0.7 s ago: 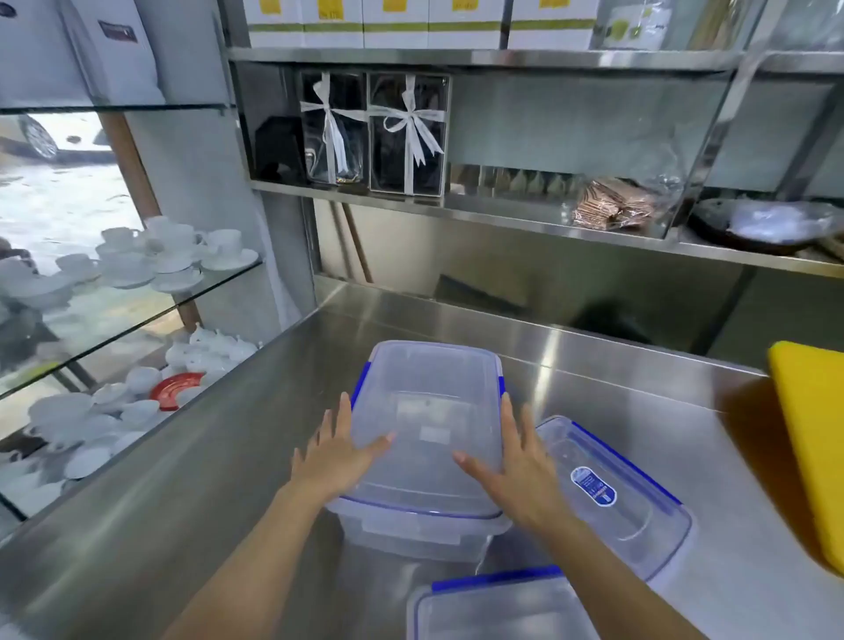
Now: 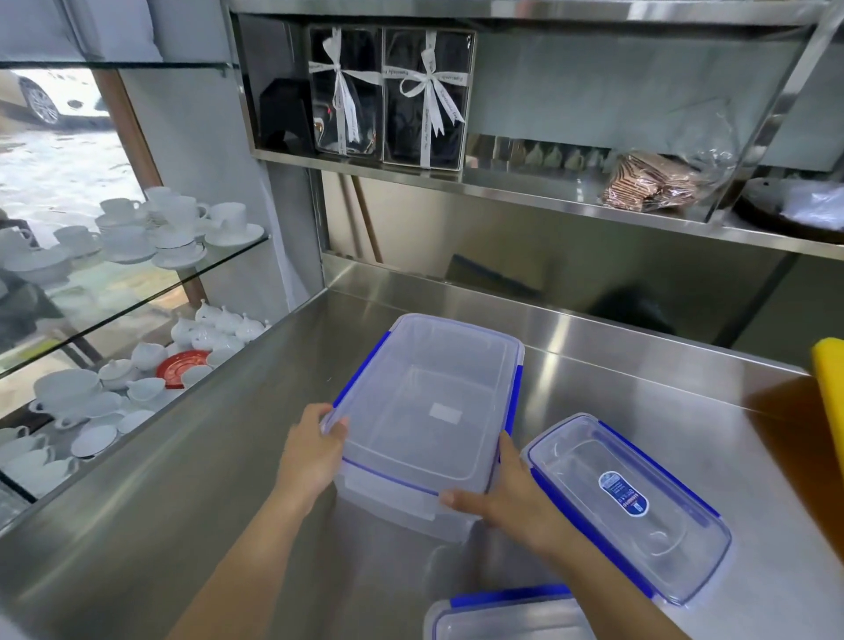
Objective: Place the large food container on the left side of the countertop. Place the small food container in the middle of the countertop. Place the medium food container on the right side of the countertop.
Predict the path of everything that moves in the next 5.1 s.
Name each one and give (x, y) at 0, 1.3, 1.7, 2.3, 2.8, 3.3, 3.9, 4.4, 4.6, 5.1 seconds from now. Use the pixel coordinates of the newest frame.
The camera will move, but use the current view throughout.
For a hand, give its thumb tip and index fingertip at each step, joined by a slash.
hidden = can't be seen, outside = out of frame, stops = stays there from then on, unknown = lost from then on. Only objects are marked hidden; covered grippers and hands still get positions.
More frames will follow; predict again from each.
large clear food container with blue clips: (426, 416) (430, 350) stops
small clear food container with blue label: (628, 504) (628, 504) (614, 506) (591, 469) (575, 436) (571, 375) stops
medium clear food container with blue clips: (508, 620) (508, 620) (508, 620) (508, 620) (508, 620) (508, 620) (508, 620) outside outside (599, 635)
left hand: (347, 413)/(339, 404) (415, 393)/(395, 353) (570, 511)/(541, 515) (601, 487)/(528, 430) (553, 485)/(553, 488) (561, 453)/(548, 384) (561, 468)/(542, 430) (583, 631)/(566, 613) (577, 620)/(563, 602) (609, 607)/(527, 516)
right hand: (435, 501)/(471, 423) (487, 417)/(506, 379) (595, 467)/(618, 413) (602, 478)/(613, 445) (602, 497)/(620, 463) (568, 435)/(610, 395) (587, 454)/(610, 429) (600, 624)/(590, 584) (596, 597)/(607, 553) (642, 572)/(706, 534)

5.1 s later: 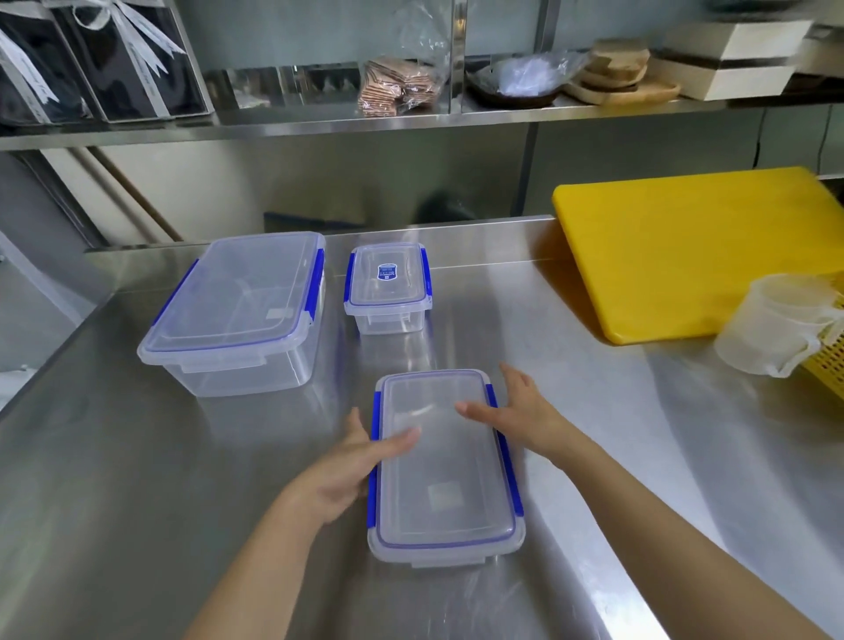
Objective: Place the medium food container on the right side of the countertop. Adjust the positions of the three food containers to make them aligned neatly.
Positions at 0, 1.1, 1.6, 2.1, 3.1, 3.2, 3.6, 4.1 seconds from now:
small clear food container with blue label: (388, 284) (388, 284) (388, 284) (388, 284) (390, 272) (394, 272) (412, 268) (372, 274)
medium clear food container with blue clips: (442, 465) (493, 337) (476, 296) (520, 290) (547, 297) stops
left hand: (425, 438)/(370, 410) (479, 353)/(461, 327) (470, 291)/(447, 282) (509, 284)/(489, 275) (379, 280)/(349, 270) (379, 285)/(352, 274) (397, 285)/(366, 276) (273, 279)/(242, 261)
right hand: (450, 403)/(496, 356) (512, 365)/(534, 305) (483, 303)/(511, 264) (525, 293)/(555, 262) (394, 302)/(413, 265) (399, 303)/(417, 267) (421, 301)/(437, 269) (290, 335)/(306, 287)

